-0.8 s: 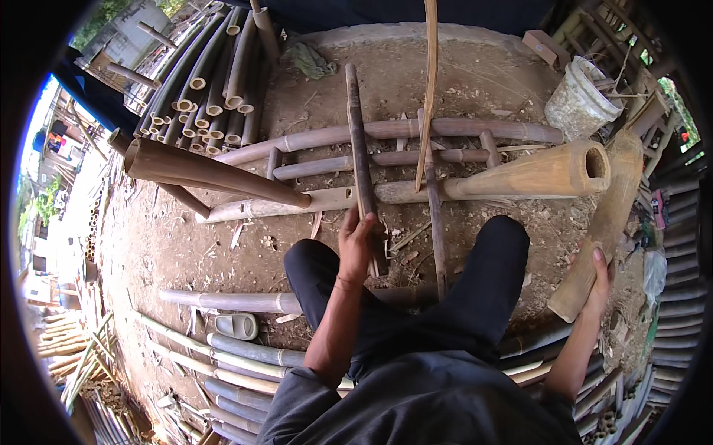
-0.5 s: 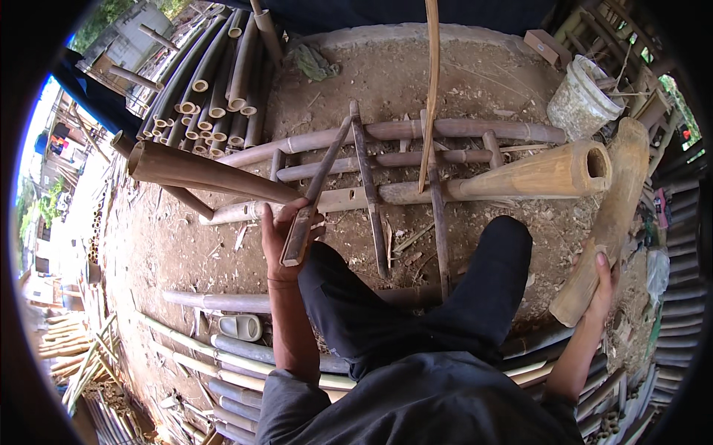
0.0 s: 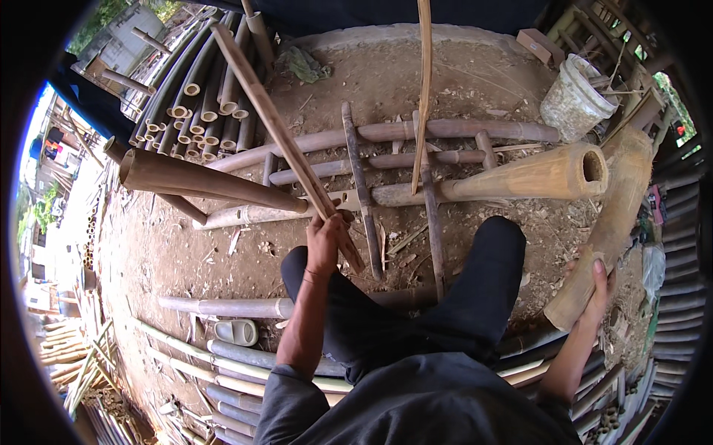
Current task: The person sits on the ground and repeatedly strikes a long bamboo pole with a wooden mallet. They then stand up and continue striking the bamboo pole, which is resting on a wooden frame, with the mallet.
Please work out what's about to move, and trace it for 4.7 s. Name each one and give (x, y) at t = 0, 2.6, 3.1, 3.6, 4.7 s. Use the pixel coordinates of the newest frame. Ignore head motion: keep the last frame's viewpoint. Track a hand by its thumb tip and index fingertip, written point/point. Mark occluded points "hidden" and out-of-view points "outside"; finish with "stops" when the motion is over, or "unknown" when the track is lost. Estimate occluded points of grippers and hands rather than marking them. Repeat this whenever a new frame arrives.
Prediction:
thick wooden mallet: (605, 226) hidden hidden outside (684, 248)
split bamboo slat: (292, 154) (316, 96) (282, 104) (272, 117) (284, 119)
left hand: (336, 211)/(333, 197) (334, 152)/(329, 146) (281, 33)/(288, 52) (272, 57)/(279, 75) (328, 178)/(333, 183)

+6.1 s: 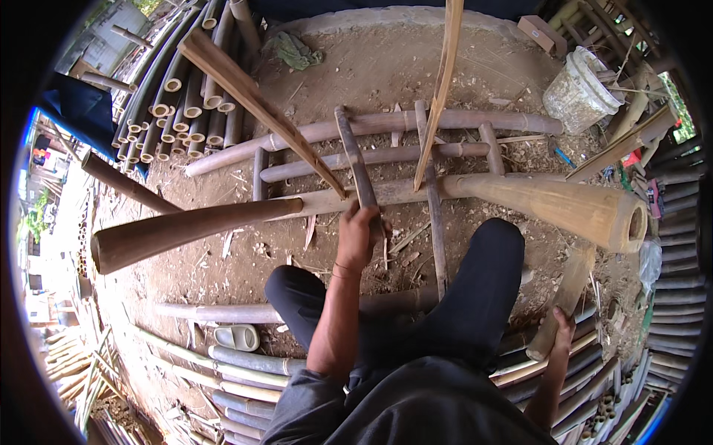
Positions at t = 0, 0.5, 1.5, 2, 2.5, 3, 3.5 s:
thick wooden mallet: (566, 295) (535, 303) (527, 309) (521, 329) (516, 341) (514, 339) (534, 341)
split bamboo slat: (359, 172) (364, 170) (252, 210) (564, 279) (575, 277) (607, 138) (612, 127)
left hand: (371, 205)/(374, 203) (331, 181)/(374, 178) (168, 263)/(143, 228) (614, 350)/(627, 325) (566, 308)/(584, 287) (669, 146)/(659, 136) (668, 127)/(656, 122)
right hand: (557, 309)/(559, 307) (530, 314)/(530, 310) (517, 318)/(519, 313) (511, 333)/(510, 330) (508, 343)/(507, 339) (506, 342)/(506, 339) (526, 345)/(526, 343)

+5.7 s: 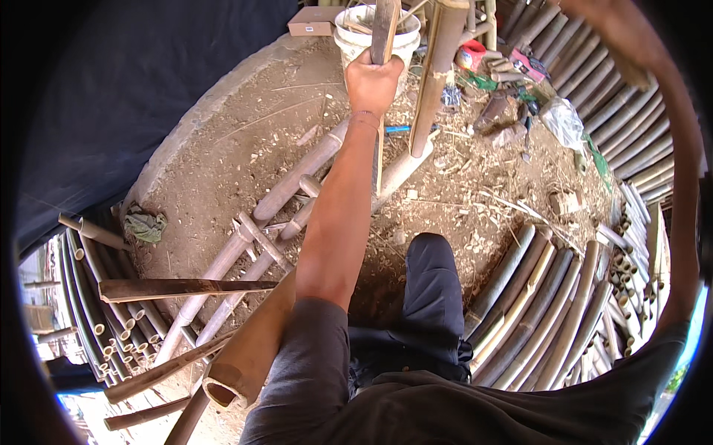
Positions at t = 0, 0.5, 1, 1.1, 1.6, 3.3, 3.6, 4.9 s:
thick wooden mallet: hidden hidden (573, 29) (485, 31) (543, 24) (390, 261) (383, 293) outside
split bamboo slat: (381, 95) (381, 96) (371, 98) (374, 95) (375, 97) (369, 107) stops
split bamboo slat: (276, 254) (276, 254) (276, 254) (276, 254) (276, 254) (147, 290) (132, 431) (142, 408)
left hand: (395, 62)/(390, 67) (396, 66)/(391, 69) (389, 71)/(386, 73) (382, 72)/(380, 74) (384, 75)/(383, 79) (252, 349)/(241, 331) (174, 437)/(161, 424) (144, 413)/(154, 409)

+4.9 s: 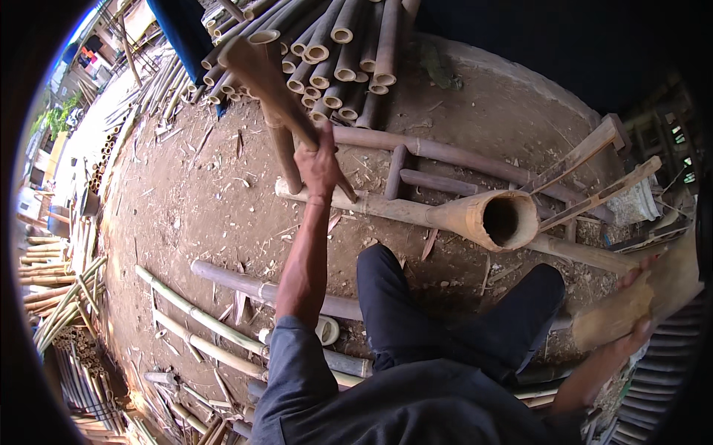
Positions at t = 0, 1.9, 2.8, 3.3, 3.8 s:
thick wooden mallet: (641, 295) (515, 6) (665, 329) (521, 342) (530, 265)
split bamboo slat: (295, 117) (339, 105) stops
long thick brown bamboo pole: (345, 308) (345, 308) (345, 308) (441, 319) (538, 307)
left hand: (334, 122)/(338, 139) (354, 58)/(354, 68) (327, 184)/(303, 161) (337, 309)/(340, 291) (382, 247)/(395, 224)

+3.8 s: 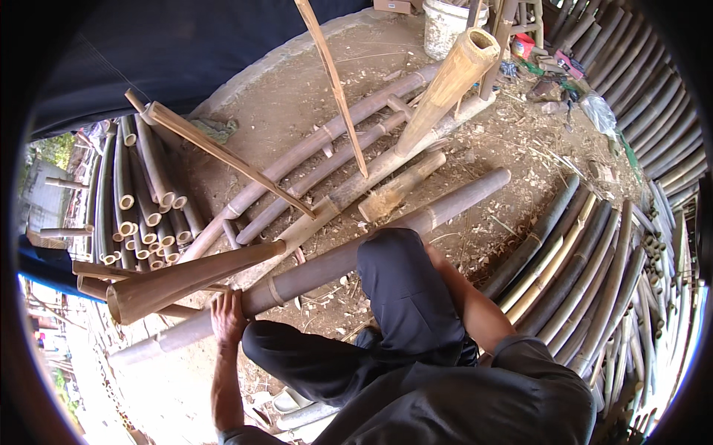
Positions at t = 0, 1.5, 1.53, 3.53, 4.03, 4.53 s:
long thick brown bamboo pole: (334, 265) (141, 123) (144, 121) hidden hidden hidden
left hand: (250, 312)/(238, 291) (96, 290)/(90, 303) (95, 295)/(90, 307) (97, 313)/(90, 328) (99, 316)/(96, 328) unknown

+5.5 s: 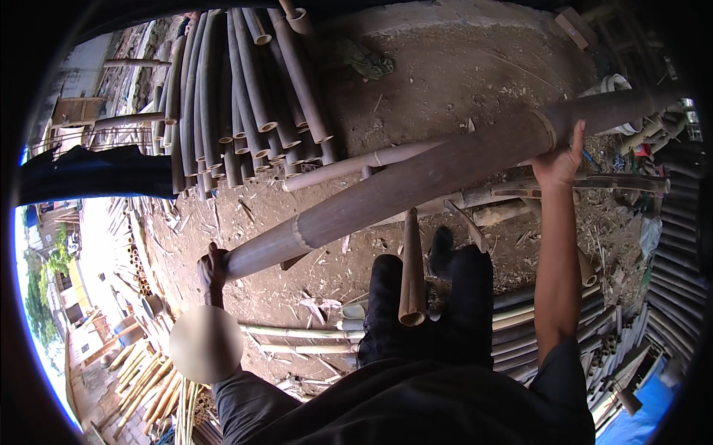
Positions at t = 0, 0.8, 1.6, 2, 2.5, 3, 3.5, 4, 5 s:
long thick brown bamboo pole: (435, 172) (397, 242) (362, 263) (359, 274) (363, 287) (359, 283) (346, 275) (343, 271) (416, 391)
left hand: (212, 243)/(228, 251) (243, 284)/(229, 247) (221, 278)/(215, 260) (219, 298)/(198, 268) (209, 274)/(229, 272) (209, 264)/(227, 268) (207, 261)/(224, 267) (207, 268)/(223, 268) (309, 278)/(313, 282)
right hand: (583, 124)/(559, 109) (618, 168)/(599, 160) (623, 187)/(604, 183) (626, 208)/(611, 199) (629, 237)/(622, 224) (634, 237)/(619, 228) (623, 220)/(612, 215) (609, 221)/(586, 214) (625, 273)/(617, 260)

